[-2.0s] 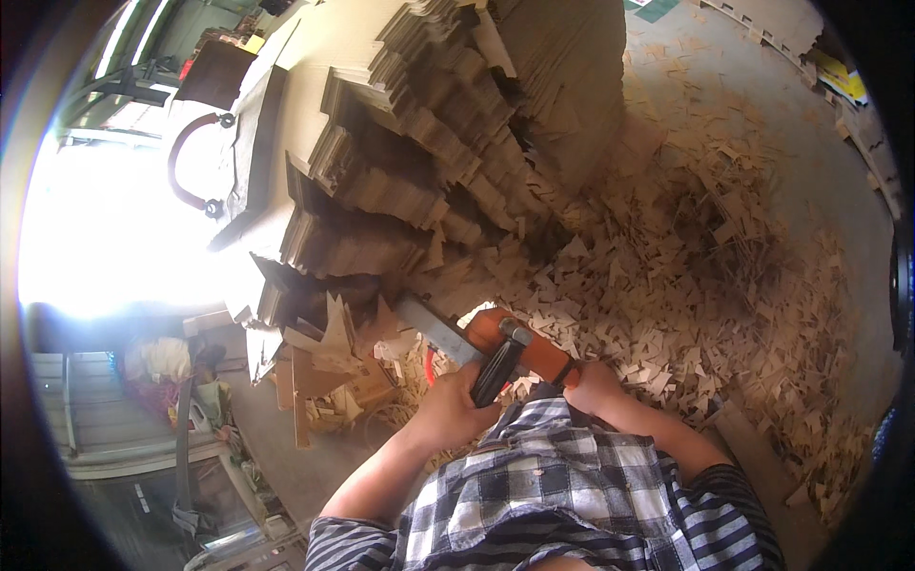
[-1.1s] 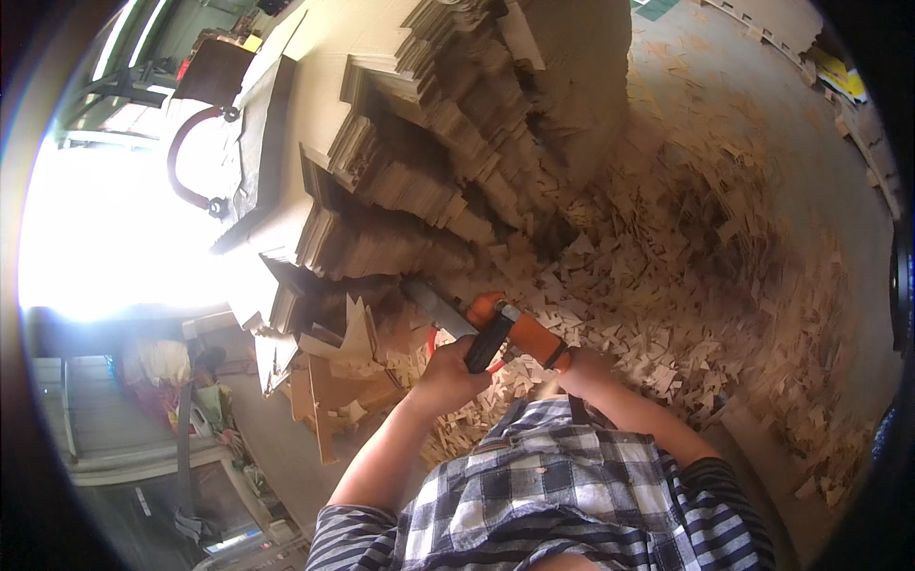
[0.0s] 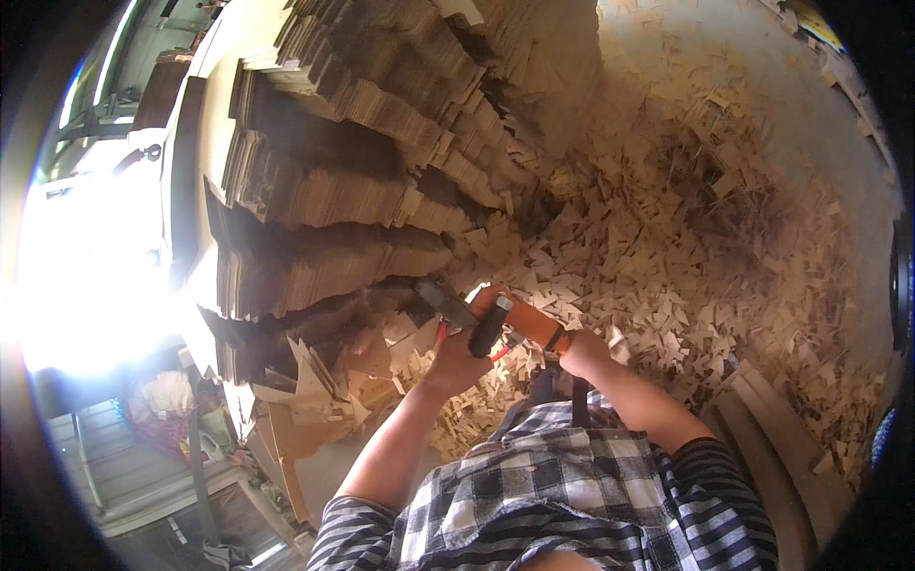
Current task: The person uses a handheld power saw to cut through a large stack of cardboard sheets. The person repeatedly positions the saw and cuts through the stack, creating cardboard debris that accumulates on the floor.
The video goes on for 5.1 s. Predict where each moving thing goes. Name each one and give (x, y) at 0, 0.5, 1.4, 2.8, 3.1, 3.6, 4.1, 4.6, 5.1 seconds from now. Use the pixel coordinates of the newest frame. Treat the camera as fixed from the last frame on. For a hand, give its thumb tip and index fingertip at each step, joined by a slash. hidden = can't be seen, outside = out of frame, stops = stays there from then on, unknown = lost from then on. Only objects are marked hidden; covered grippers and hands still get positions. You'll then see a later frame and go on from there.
orange handheld power saw: (500, 310) (503, 309) (520, 285) (524, 286) (533, 280) (540, 280) (525, 284) (534, 276) (536, 273)
left hand: (486, 357)/(486, 329) (489, 350)/(490, 328) (517, 318)/(502, 300) (510, 322)/(503, 304) (516, 313)/(507, 294) (527, 295)/(517, 280) (521, 299)/(508, 290) (525, 291)/(514, 284) (530, 289)/(521, 278)
right hand: (563, 354)/(567, 347) (566, 360)/(575, 353) (575, 341)/(580, 338) (583, 331)/(584, 323) (588, 325)/(591, 321) (590, 326)/(593, 322) (584, 325)/(583, 321) (586, 314)/(588, 309) (582, 310)/(586, 308)

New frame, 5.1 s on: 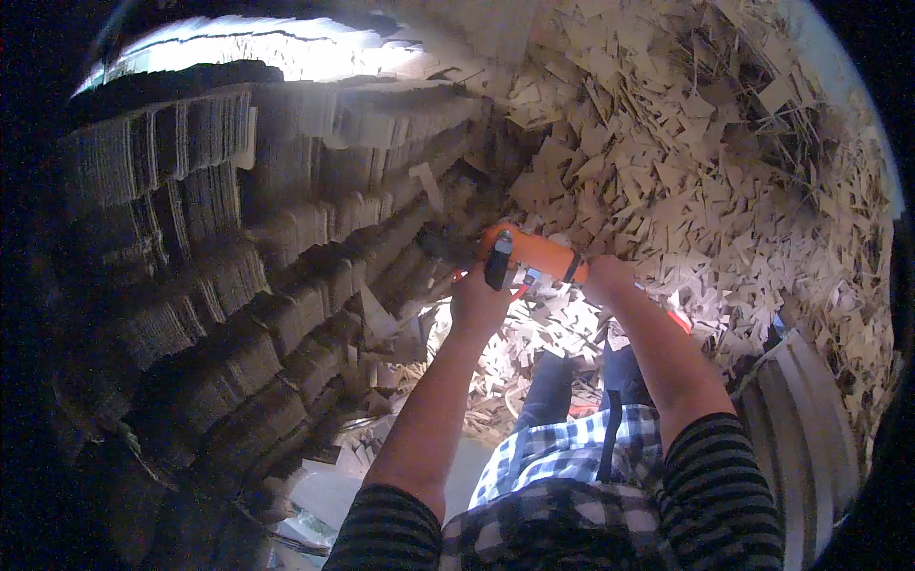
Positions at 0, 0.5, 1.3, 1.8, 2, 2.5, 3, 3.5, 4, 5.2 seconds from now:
orange handheld power saw: (515, 247) (540, 270) (519, 237) (531, 222) (529, 234) (530, 238) (530, 216) (554, 262) (515, 217) (591, 362)
left hand: (508, 281)/(493, 263) (513, 298)/(503, 282) (507, 267)/(498, 253) (510, 248)/(500, 229) (510, 261)/(501, 239) (510, 266)/(500, 250) (499, 232)/(493, 218) (534, 290)/(521, 273) (490, 237)/(479, 217) (589, 397)/(587, 359)
right hand: (588, 286)/(592, 278) (609, 309)/(614, 301) (594, 271)/(599, 262) (591, 260)/(605, 257) (592, 272)/(599, 268) (590, 277)/(598, 268) (579, 273)/(589, 268) (606, 312)/(614, 306) (574, 268)/(587, 261) (633, 421)/(642, 408)

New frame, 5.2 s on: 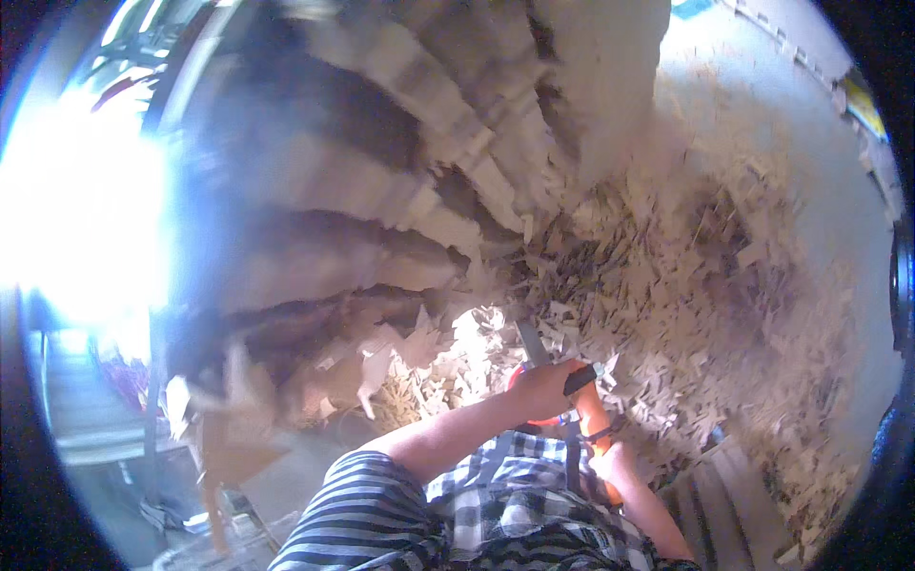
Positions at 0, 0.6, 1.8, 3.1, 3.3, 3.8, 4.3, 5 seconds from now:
orange handheld power saw: (575, 385) (575, 368) (528, 367) (533, 362) (511, 334) (508, 342) (504, 336) (519, 357)
left hand: (573, 396)/(577, 372) (552, 549)/(560, 505) (513, 389)/(515, 362) (519, 389)/(519, 350) (501, 362)/(500, 322) (500, 364)/(493, 338) (482, 358)/(476, 334) (495, 381)/(493, 361)
right hand: (588, 455)/(597, 448) (614, 461)/(630, 442) (569, 433)/(583, 425) (572, 422)/(581, 412) (564, 392)/(571, 389) (558, 403)/(567, 398) (555, 387)/(562, 387) (564, 408)/(570, 405)

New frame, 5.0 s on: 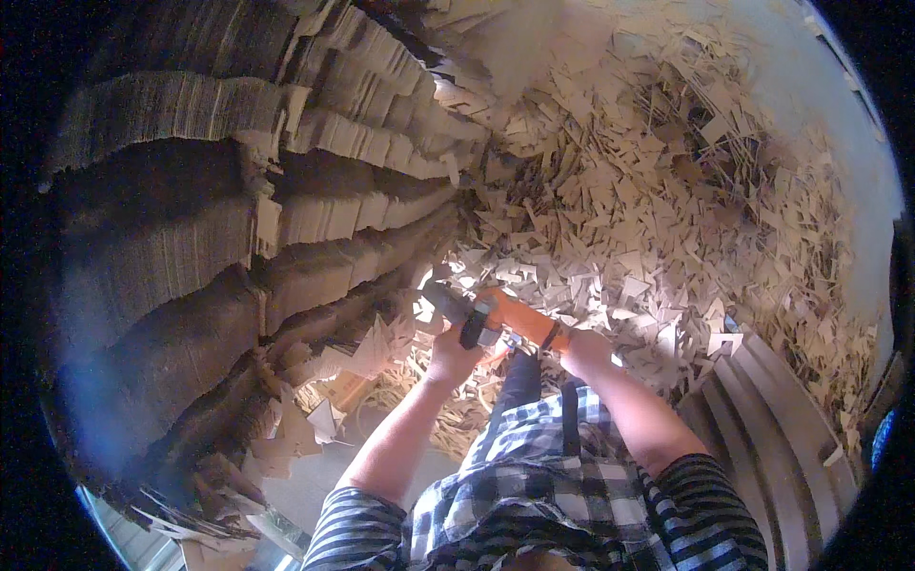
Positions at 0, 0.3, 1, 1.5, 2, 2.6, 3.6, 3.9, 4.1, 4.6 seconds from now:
orange handheld power saw: (495, 310) (485, 287) (486, 272) (485, 267) (517, 299) (491, 263) (490, 263) (514, 271) (523, 274) (498, 263)
left hand: (477, 346)/(469, 324) (465, 327)/(454, 304) (463, 304)/(456, 289) (470, 297)/(465, 281) (497, 320)/(493, 304) (477, 298)/(468, 283) (478, 294)/(469, 281) (494, 288)/(487, 273) (509, 295)/(499, 284) (486, 297)/(476, 287)
right hand: (560, 349)/(567, 343) (554, 324)/(555, 317) (549, 305)/(550, 300) (549, 302)/(551, 296) (569, 339)/(578, 335) (552, 292)/(555, 284) (555, 284)/(554, 279) (571, 309)/(578, 303) (575, 316)/(581, 312) (554, 273)/(560, 264)

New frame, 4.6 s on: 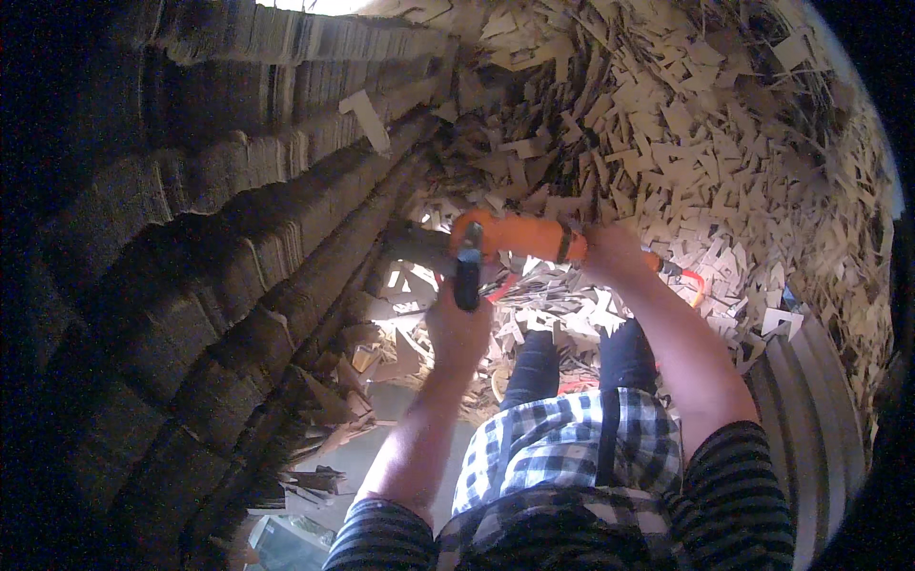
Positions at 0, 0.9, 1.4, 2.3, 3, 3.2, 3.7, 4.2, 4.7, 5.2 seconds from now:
orange handheld power saw: (493, 236) (479, 204) (533, 265) (481, 196) (509, 209) (489, 199) (565, 278) (606, 395) hidden outside
left hand: (480, 296)/(464, 280) (443, 228)/(428, 210) (491, 294)/(483, 279) (449, 242)/(437, 233) (477, 247)/(460, 231) (466, 225)/(444, 219) (554, 310)/(536, 280) (584, 522)/(571, 484) unknown
right hand: (576, 238)/(584, 223) (566, 252)/(572, 243) (594, 325)/(604, 316) (577, 236)/(582, 228) (598, 252)/(604, 244) (576, 239)/(583, 230) (589, 326)/(594, 312) (663, 420)/(671, 407) (687, 499)/(704, 489) (529, 546)/(535, 546)

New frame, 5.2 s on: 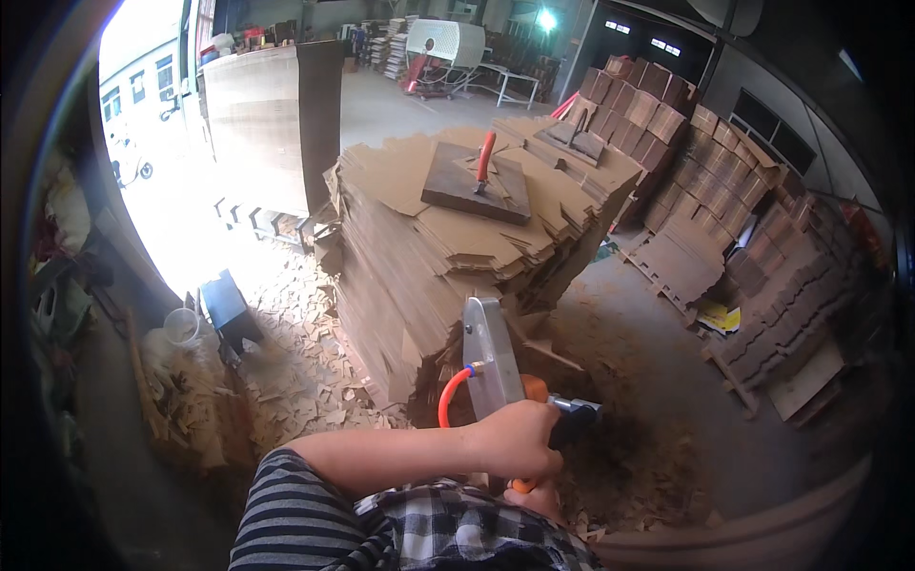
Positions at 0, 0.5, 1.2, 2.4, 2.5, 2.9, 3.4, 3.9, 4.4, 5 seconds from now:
orange handheld power saw: (518, 397) (524, 383) (513, 382) (480, 422) (472, 425) (485, 426) (461, 436) (438, 439) (418, 448) (403, 453)
left hand: (560, 455)/(545, 436) (565, 425)/(551, 409) (546, 419)/(535, 405) (488, 457)/(486, 439) (482, 457)/(478, 442) (490, 460)/(490, 443) (467, 460)/(470, 445) (435, 455)/(436, 441) (411, 458)/(409, 449) (390, 463)/(388, 454)
right hand: (506, 483)/(512, 476) (527, 478)/(532, 476) (517, 475)/(526, 468) (471, 508)/(486, 517) (471, 509)/(486, 518) (474, 516)/(486, 524) (461, 525)/(474, 532) (435, 522)/(444, 519) (423, 518)/(432, 516) (419, 512)/(424, 513)

